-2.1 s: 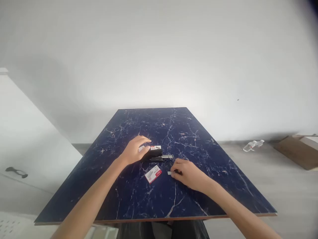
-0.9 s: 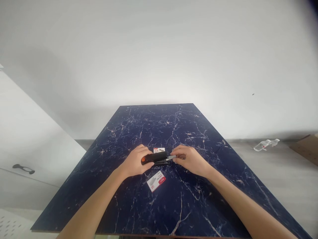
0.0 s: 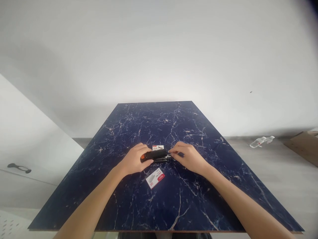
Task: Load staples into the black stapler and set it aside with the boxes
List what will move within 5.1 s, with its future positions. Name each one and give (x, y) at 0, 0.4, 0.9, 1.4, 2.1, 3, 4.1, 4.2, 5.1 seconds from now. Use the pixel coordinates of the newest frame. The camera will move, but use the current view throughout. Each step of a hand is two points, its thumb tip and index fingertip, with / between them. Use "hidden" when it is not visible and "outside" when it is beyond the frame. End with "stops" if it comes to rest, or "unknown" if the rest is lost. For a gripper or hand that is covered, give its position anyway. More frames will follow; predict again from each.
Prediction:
strip of staples: (169, 154) (170, 147) hidden hidden (172, 155) (169, 156) stops
left hand: (152, 160)/(153, 154) (152, 158)/(155, 148) (161, 164)/(167, 162) (159, 163)/(164, 162) (152, 155)/(156, 149) (154, 157)/(158, 151) (148, 163)/(151, 153) (148, 163)/(152, 154) (150, 162)/(153, 154)
right hand: (173, 153)/(169, 154) (175, 148)/(172, 148) (167, 161)/(164, 160) (166, 163)/(163, 162) (175, 156)/(172, 155) (173, 157)/(172, 157) (177, 159)/(180, 159) (177, 160)/(181, 159) (173, 165)/(179, 164)

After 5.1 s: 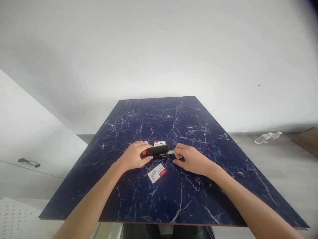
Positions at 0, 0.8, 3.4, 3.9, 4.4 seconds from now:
black stapler with orange button: (156, 152) (156, 152) (162, 146) (162, 146) (164, 144)
red and white staple box: (157, 173) (157, 173) (152, 152) (154, 154) (157, 152)
red and white staple box: hidden hidden (150, 159) (154, 160) (157, 160)
small white box with black picture: (160, 143) (160, 143) (160, 143) (160, 143) (156, 136)
left hand: (152, 157)/(154, 149) (153, 156)/(154, 149) (153, 165)/(156, 143) (158, 164)/(159, 145) (156, 144)/(159, 136)
right hand: (175, 160)/(180, 160) (171, 171)/(173, 167) unknown

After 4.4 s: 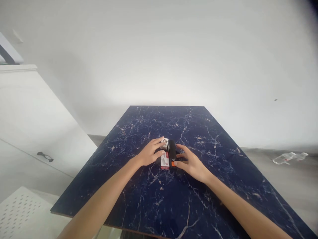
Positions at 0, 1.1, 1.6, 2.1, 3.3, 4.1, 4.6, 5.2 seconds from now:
black stapler with orange button: (172, 153) (213, 137) (222, 135) (222, 133) (227, 136) (227, 138) (226, 134) (225, 137)
red and white staple box: (165, 160) (206, 141) (215, 138) (212, 136) hidden (217, 140) stops
small white box with black picture: (164, 143) (206, 134) (213, 130) (211, 130) (211, 131) stops
left hand: (164, 152)/(167, 144) (210, 151)/(204, 129) (209, 150)/(208, 132) (164, 146)/(167, 142) (160, 145)/(163, 137) (158, 146)/(161, 138) (153, 145)/(156, 138) (127, 139)/(128, 138)
right hand: (175, 161)/(175, 145) (211, 145)/(215, 132) (211, 141)/(224, 129) (209, 137)/(212, 129) (210, 137)/(205, 132) (220, 146)/(228, 131) (213, 142)/(223, 130) (231, 139)/(228, 136)

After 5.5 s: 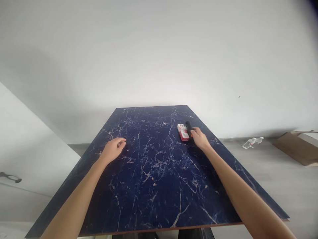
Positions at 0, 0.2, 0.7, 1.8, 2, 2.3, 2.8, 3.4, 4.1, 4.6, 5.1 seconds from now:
black stapler with orange button: (189, 130) (160, 132) (115, 139) (109, 139) (109, 138) (111, 138) (110, 137) (106, 141) stops
red and white staple box: (184, 134) (155, 137) (108, 142) hidden hidden hidden hidden hidden (94, 136) (94, 142) (95, 142)
small white box with black picture: (181, 127) (154, 129) (116, 135) (118, 132) stops
left hand: (124, 143)/(126, 141) (117, 140)/(120, 138) (119, 143)/(118, 134) (114, 146)/(115, 140) (114, 146)/(115, 140) (114, 146)/(115, 140) (116, 145)/(115, 140) (104, 139)/(109, 140) (90, 137)/(91, 133) (90, 140)/(92, 138) (92, 140)/(94, 138)
right hand: (192, 130)/(191, 128) (162, 132)/(162, 130) (133, 130)/(130, 131) (134, 138)/(130, 136) (136, 137)/(131, 135) (134, 137)/(130, 135) (132, 138)/(129, 138) (125, 143)/(122, 141) (128, 141)/(124, 141) stops

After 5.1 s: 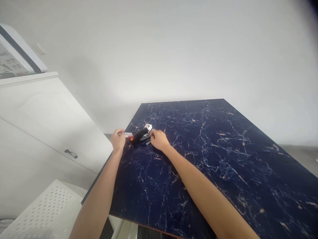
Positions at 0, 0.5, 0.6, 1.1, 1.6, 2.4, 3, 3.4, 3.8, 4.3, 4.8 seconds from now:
black stapler with orange button: (141, 136) (141, 136) (141, 136) (141, 136) (141, 136) (143, 133) (142, 131) (141, 132) (140, 131) (140, 131) (151, 135)
red and white staple box: (128, 135) (137, 134) (141, 138) (138, 147) (138, 147) (138, 147) (138, 147) (138, 147) (138, 146) (141, 142) (149, 148)
left hand: (123, 133)/(125, 131) (129, 131)/(131, 129) (134, 134)/(136, 132) (130, 131)/(133, 130) (132, 135)/(137, 129) (142, 137)/(143, 130) (143, 131)/(140, 128) (139, 129)/(140, 128) (140, 131)/(141, 127) (141, 132)/(142, 129) (151, 138)/(153, 132)
right hand: (154, 137)/(150, 136) (159, 132)/(155, 130) (159, 132)/(156, 130) (158, 132)/(154, 131) (157, 133)/(154, 132) (152, 137)/(150, 126) (155, 131)/(151, 128) (152, 143)/(147, 142) (142, 151)/(143, 140) (149, 141)/(148, 137) (165, 133)/(162, 128)

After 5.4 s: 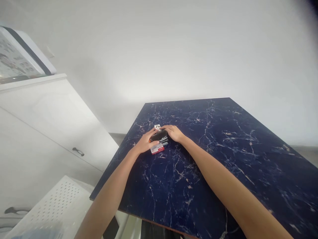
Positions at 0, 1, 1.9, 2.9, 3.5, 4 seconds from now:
black stapler with orange button: (159, 136) (177, 151) stops
strip of staples: (165, 143) (165, 143) (165, 143) hidden (200, 144) (207, 140)
red and white staple box: (158, 149) (173, 166) stops
small white box with black picture: (158, 127) (187, 143) (190, 144) stops
left hand: (159, 142)/(159, 130) (175, 157)/(177, 150) (162, 148)/(169, 146) (164, 145)/(168, 143) (163, 142)/(166, 138) (162, 142)/(165, 137)
right hand: (166, 129)/(160, 130) (195, 150)/(187, 142) (192, 154)/(188, 149) (187, 165)/(185, 164) (202, 146)/(203, 144) (206, 142)/(207, 140)

